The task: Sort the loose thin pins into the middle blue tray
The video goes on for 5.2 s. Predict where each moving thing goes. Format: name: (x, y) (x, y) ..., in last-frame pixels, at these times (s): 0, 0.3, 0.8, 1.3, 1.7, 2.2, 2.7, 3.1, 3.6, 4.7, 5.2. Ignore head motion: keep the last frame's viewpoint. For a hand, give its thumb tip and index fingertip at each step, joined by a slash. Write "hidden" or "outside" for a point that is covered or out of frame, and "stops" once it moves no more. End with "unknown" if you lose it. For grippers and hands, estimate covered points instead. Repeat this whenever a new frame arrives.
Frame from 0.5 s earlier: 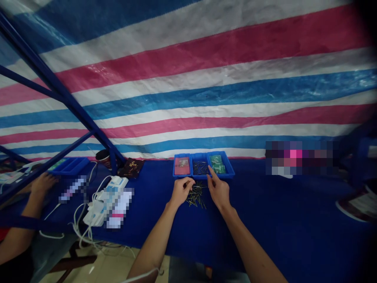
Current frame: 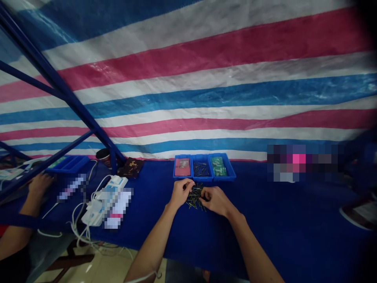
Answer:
thin dark pin: (200, 197) (201, 195) (200, 188) (198, 184) stops
left hand: (193, 182)/(194, 186) (194, 182)/(194, 186) (199, 189)/(200, 188) (197, 186)/(198, 186) stops
right hand: (201, 199)/(203, 200) (204, 198)/(205, 200) (203, 190)/(202, 193) (199, 188)/(198, 182) (200, 188)/(197, 187) (201, 187)/(196, 185) (200, 186)/(201, 193) (201, 187)/(199, 187) (202, 186)/(200, 188) (202, 186)/(201, 189) (201, 187)/(198, 184)

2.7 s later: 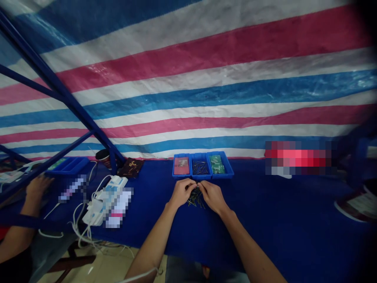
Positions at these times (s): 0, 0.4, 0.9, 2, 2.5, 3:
right hand: (199, 183)/(200, 190) (200, 184)/(198, 184) (201, 183)/(199, 186) (201, 183)/(200, 186) (200, 184)/(197, 182) (200, 184)/(199, 188)

